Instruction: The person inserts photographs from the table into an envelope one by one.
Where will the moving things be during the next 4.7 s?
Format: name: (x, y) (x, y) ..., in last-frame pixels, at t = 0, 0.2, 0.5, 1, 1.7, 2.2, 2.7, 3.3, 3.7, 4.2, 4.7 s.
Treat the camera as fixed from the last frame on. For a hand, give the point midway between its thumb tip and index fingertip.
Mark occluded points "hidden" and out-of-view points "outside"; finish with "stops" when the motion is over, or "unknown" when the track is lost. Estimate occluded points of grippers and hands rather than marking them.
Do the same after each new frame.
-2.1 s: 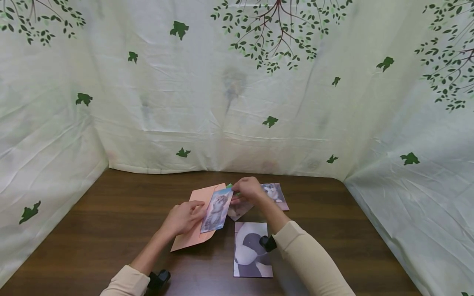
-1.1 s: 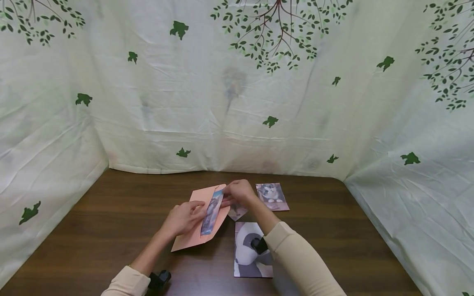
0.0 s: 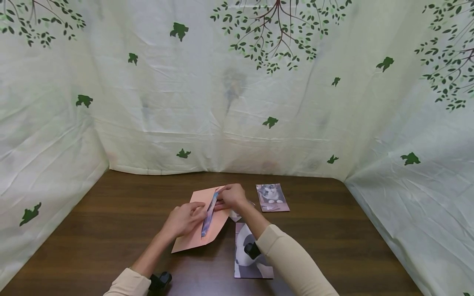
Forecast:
right hand: (210, 195) (209, 194) (208, 194) (207, 194) (209, 193) (217, 188) (232, 183) (256, 178) (275, 181) (286, 188) (287, 194)

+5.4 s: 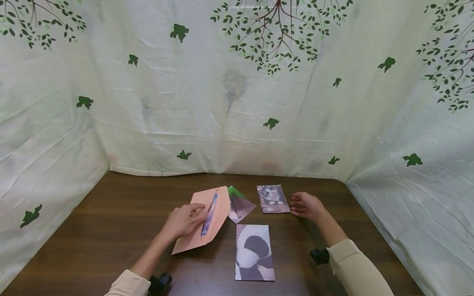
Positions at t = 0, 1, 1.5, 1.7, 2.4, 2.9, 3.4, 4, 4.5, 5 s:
gray and white cat photograph: (273, 199) (270, 198) (267, 198) (266, 198) (266, 197) (266, 196) (269, 195) (266, 190) (259, 190) (251, 190)
right hand: (286, 196) (282, 198) (275, 199) (275, 199) (271, 198) (271, 198) (274, 197) (272, 193) (265, 190) (259, 190)

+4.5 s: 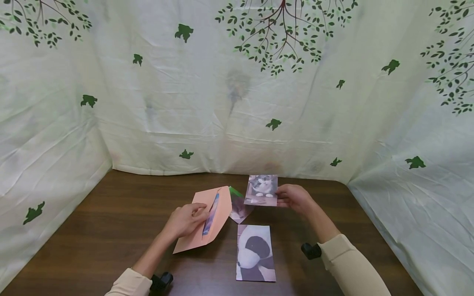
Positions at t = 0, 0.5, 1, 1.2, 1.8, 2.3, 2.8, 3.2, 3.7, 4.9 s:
blue-toned photograph: (211, 215) (211, 216) (211, 216) (211, 216) (211, 217) (207, 229) stops
gray and white cat photograph: (261, 190) (253, 191) (245, 191) (241, 194) (234, 205) (226, 207) (220, 207) (219, 207) (216, 209) (213, 211)
right hand: (267, 191) (261, 191) (252, 193) (249, 195) (240, 202) (233, 204) (223, 203) (221, 203) (215, 205) (207, 209)

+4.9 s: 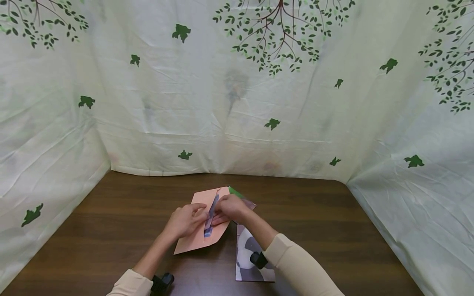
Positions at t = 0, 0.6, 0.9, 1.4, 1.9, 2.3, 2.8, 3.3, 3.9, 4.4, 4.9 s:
right hand: (206, 210) (205, 210) (208, 208) (223, 197) (242, 198) (256, 205) (264, 214) (264, 222) (261, 225) (261, 225) (262, 220)

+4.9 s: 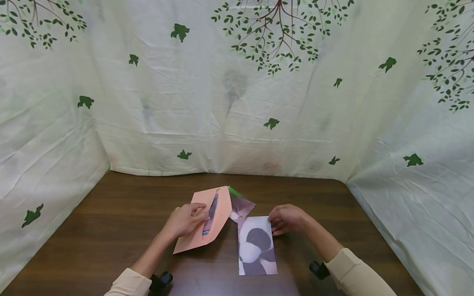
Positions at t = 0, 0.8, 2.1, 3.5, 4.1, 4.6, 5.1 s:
panda photograph: (256, 244) (255, 233) (235, 204) (223, 214) (217, 214) (215, 215) (213, 216)
right hand: (261, 219) (261, 209) (248, 186) (234, 193) (224, 194) (220, 195) (216, 196)

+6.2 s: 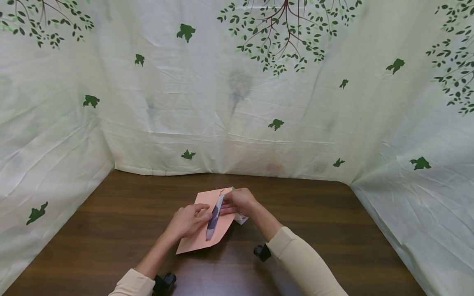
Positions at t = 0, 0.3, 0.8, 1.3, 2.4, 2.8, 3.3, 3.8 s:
right hand: (215, 199) (214, 199) (213, 199) (212, 198) (235, 187) (250, 187) (256, 189) (253, 191)

